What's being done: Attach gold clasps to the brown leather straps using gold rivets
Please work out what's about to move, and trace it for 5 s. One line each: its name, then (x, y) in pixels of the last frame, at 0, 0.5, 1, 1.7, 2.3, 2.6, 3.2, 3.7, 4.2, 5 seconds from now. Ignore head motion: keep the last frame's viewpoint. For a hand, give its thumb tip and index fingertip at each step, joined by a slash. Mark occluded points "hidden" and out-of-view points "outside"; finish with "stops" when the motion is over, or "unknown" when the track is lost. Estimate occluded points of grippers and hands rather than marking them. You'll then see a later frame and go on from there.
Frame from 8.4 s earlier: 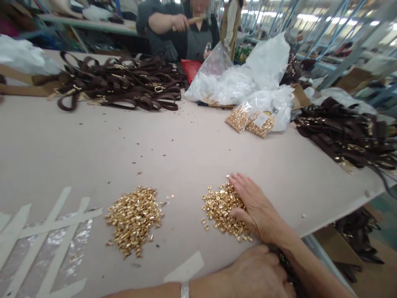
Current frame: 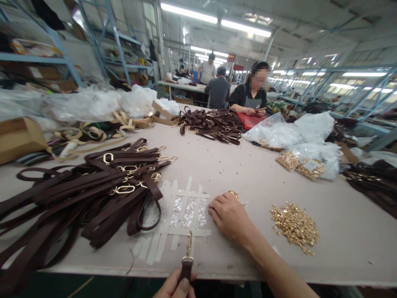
brown leather strap with gold clasp: hidden hidden hidden (189, 271) (186, 269) (193, 263) (210, 280) (231, 286) (230, 272) (229, 275)
right hand: (210, 209)/(210, 211) (222, 237)/(213, 232) (233, 246)/(223, 239) (216, 235)/(209, 230) (218, 235)/(211, 232) (211, 269)/(209, 267) (213, 292)/(213, 294) outside/(240, 291) (287, 234)/(280, 227) (280, 232)/(276, 231)

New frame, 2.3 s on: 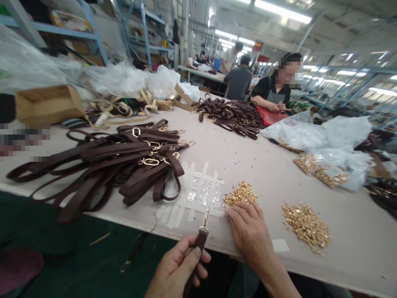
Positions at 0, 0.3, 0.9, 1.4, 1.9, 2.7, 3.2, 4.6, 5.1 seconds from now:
brown leather strap with gold clasp: (202, 238) (209, 233) (224, 250) (242, 260) (243, 248) (240, 251) (242, 249) (245, 262) hidden
left hand: (204, 245)/(207, 245) (210, 241)/(217, 234) (227, 259)/(234, 245) (237, 279)/(240, 253) (245, 255)/(240, 241) (247, 266)/(244, 255) (248, 258)/(248, 254) (245, 270)/(260, 267) (212, 191)/(209, 178)
right hand: (232, 216)/(225, 213) (228, 241)/(226, 239) (227, 260)/(226, 262) (240, 272)/(251, 266) (297, 230)/(290, 223) (290, 227)/(286, 225) (252, 262)/(251, 264) (258, 265)/(263, 263) unknown

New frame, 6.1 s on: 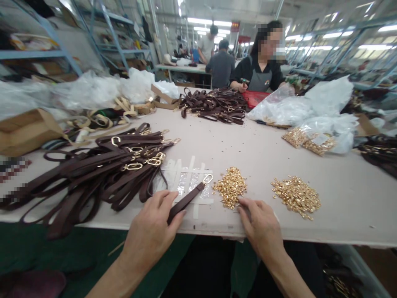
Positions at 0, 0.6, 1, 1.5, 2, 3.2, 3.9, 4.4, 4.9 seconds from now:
brown leather strap with gold clasp: (191, 195) (192, 187) (217, 219) (225, 227) (231, 235) (224, 229) (222, 225) (224, 231) hidden
left hand: (179, 211)/(178, 196) (189, 192)/(189, 192) (223, 234)/(226, 214) (230, 235)/(237, 216) (232, 248)/(240, 235) (228, 238)/(230, 232) (227, 232)/(229, 230) (225, 236)/(233, 237) (175, 181)/(175, 174)
right hand: (240, 209)/(239, 200) (242, 212)/(239, 208) (244, 223)/(246, 216) (233, 234)/(233, 230) (232, 239)/(242, 236) (277, 194)/(270, 190) (234, 234)/(230, 237) (235, 232)/(241, 233) unknown

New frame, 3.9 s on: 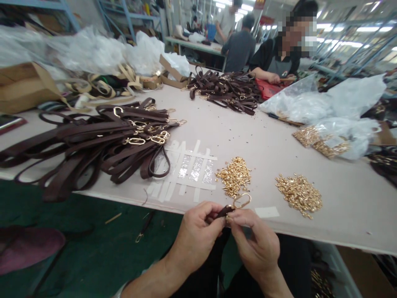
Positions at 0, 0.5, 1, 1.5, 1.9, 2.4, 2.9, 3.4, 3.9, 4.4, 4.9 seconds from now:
brown leather strap with gold clasp: hidden hidden hidden hidden hidden (133, 154) (129, 159) (206, 198) (225, 210) (226, 213) (229, 213)
left hand: (228, 219)/(230, 218) (226, 223)/(234, 225) (180, 161)/(180, 154) (150, 149)/(148, 149) (143, 145)/(145, 148) (128, 155)/(139, 153) (126, 159)/(135, 153) (208, 208)/(211, 200) (231, 219)/(238, 205) (226, 221)/(233, 207) (230, 217)/(232, 207)
right hand: (235, 222)/(232, 224) (236, 221)/(243, 222) unknown

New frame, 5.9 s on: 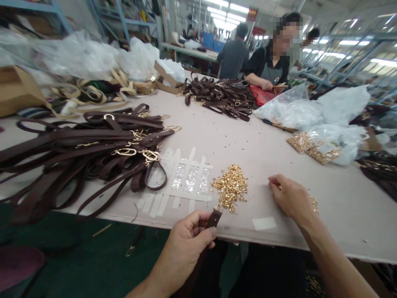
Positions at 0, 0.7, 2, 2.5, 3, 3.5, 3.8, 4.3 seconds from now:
brown leather strap with gold clasp: hidden hidden (134, 170) (143, 207) (197, 226) (214, 233) (218, 236) (219, 236)
left hand: (219, 229)/(220, 221) (217, 232)/(225, 229) (140, 171)/(140, 171) (148, 214)/(153, 199) (204, 239)/(209, 224) (213, 241)/(224, 231) (214, 245)/(222, 235) (217, 244)/(218, 226)
right hand: (271, 185)/(269, 182) (229, 231)/(223, 238) (288, 252)/(284, 238) (236, 221)/(232, 207) (224, 238)/(224, 237) (218, 243)/(216, 241) (222, 245)/(225, 243) (279, 235)/(279, 229)

